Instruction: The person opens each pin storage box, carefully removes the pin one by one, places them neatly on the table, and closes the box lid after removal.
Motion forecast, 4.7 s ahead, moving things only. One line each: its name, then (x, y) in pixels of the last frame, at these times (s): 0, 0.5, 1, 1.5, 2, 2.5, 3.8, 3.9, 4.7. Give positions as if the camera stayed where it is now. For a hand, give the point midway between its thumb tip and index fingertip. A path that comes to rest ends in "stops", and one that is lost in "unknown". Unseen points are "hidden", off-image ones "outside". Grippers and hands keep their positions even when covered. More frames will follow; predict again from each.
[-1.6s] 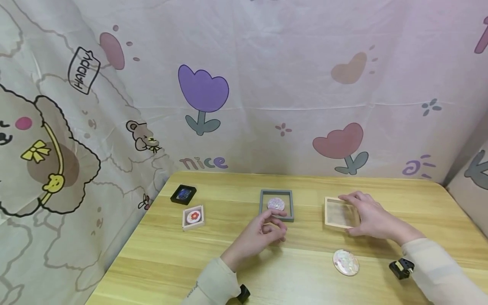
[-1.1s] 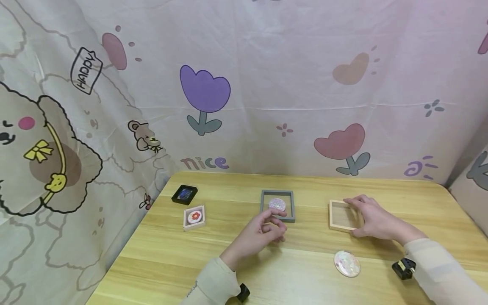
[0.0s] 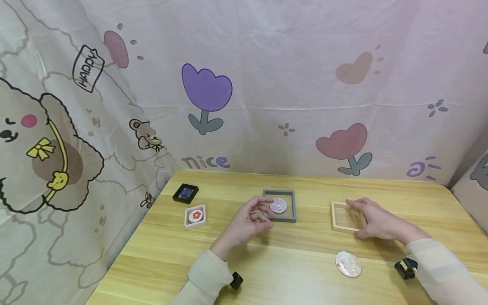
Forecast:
left hand: (269, 215) (263, 208) (257, 203) (255, 203) (255, 206) (255, 210) (258, 214) stops
right hand: (348, 221) (342, 218) (328, 211) (314, 208) (296, 207) (287, 203) (273, 206) stops

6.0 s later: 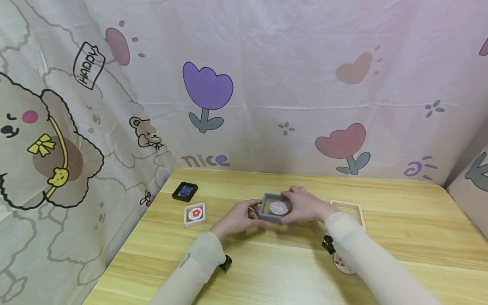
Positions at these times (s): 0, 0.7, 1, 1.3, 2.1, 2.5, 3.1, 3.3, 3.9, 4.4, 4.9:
grey hinged display box: (278, 208) (284, 208) (287, 210) (289, 212) (292, 215) (292, 224) (289, 232) (288, 231) (283, 209) (286, 206) (288, 207)
round lilac pin badge: (279, 208) (284, 207) (287, 209) (289, 211) (291, 215) (291, 222) (288, 230) (287, 229) (283, 207) (286, 205) (288, 205)
left hand: (261, 214) (264, 209) (268, 209) (269, 211) (271, 214) (266, 215) (267, 217) (265, 218) (259, 204) (262, 204) (265, 205)
right hand: (276, 209) (282, 209) (284, 210) (287, 213) (289, 217) (288, 223) (286, 232) (286, 230) (293, 209) (291, 212) (296, 211)

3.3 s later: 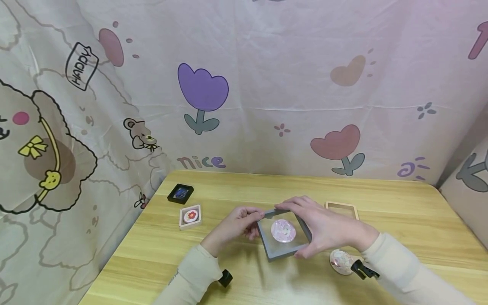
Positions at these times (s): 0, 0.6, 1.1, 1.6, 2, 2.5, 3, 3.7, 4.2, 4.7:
grey hinged display box: (284, 233) (279, 211) (281, 208) (284, 208) (286, 216) (288, 221) (290, 222) (294, 225) stops
round lilac pin badge: (283, 230) (278, 209) (281, 206) (284, 207) (287, 214) (288, 220) (290, 222) (294, 225) stops
left hand: (261, 220) (255, 206) (258, 206) (260, 206) (266, 213) (268, 218) (269, 222) (274, 227) (276, 232) (276, 233)
right hand: (282, 231) (289, 211) (287, 213) (291, 212) (295, 219) (298, 225) (288, 223) (288, 227) stops

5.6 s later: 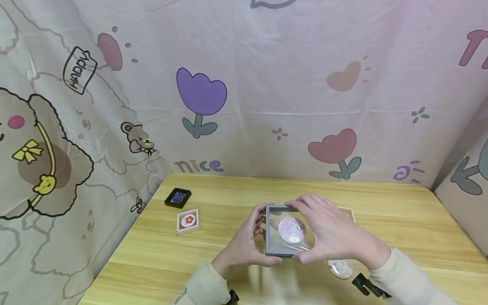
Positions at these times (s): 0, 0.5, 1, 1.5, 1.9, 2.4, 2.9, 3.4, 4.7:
grey hinged display box: (291, 230) (290, 231) (290, 232) (291, 232) (290, 232) (290, 229) (288, 225) (288, 225) (289, 221)
right hand: (286, 232) (285, 233) (286, 233) (286, 229) (286, 223) (295, 205) (303, 201) (302, 202) (304, 186)

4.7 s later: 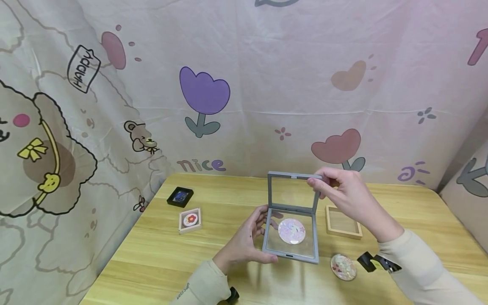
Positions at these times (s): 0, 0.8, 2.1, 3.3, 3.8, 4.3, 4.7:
grey hinged display box: (292, 221) (290, 220) (285, 212) (284, 212) (285, 212) (281, 210) (276, 208)
round lilac pin badge: (291, 231) (289, 230) (283, 222) (283, 221) (283, 222) (290, 217) (303, 218)
left hand: (273, 234) (272, 232) (267, 225) (267, 224) (267, 224) (265, 223) (260, 222)
right hand: (308, 187) (306, 185) (283, 211) (274, 226) (274, 226) (282, 222) (293, 221)

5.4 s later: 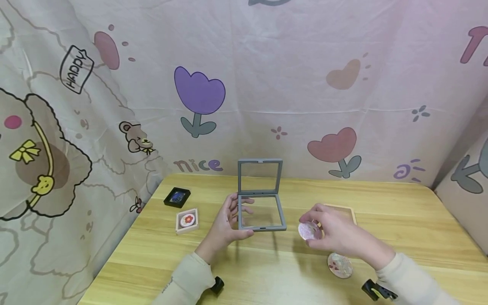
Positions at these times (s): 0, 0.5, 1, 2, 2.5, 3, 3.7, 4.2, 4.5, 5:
grey hinged display box: (260, 201) (262, 201) (263, 201) (269, 204) (271, 206) (281, 216) (287, 222) (287, 224) stops
round lilac pin badge: (309, 230) (310, 246) (313, 255) (314, 261) stops
left hand: (245, 213) (246, 213) (247, 214) (252, 217) (254, 219) (263, 228) (269, 234) (268, 233) (267, 231) (265, 227)
right hand: (302, 235) (303, 254) (306, 263) (307, 271) (301, 260) (307, 205) (306, 189) (305, 194) (303, 201) (299, 214)

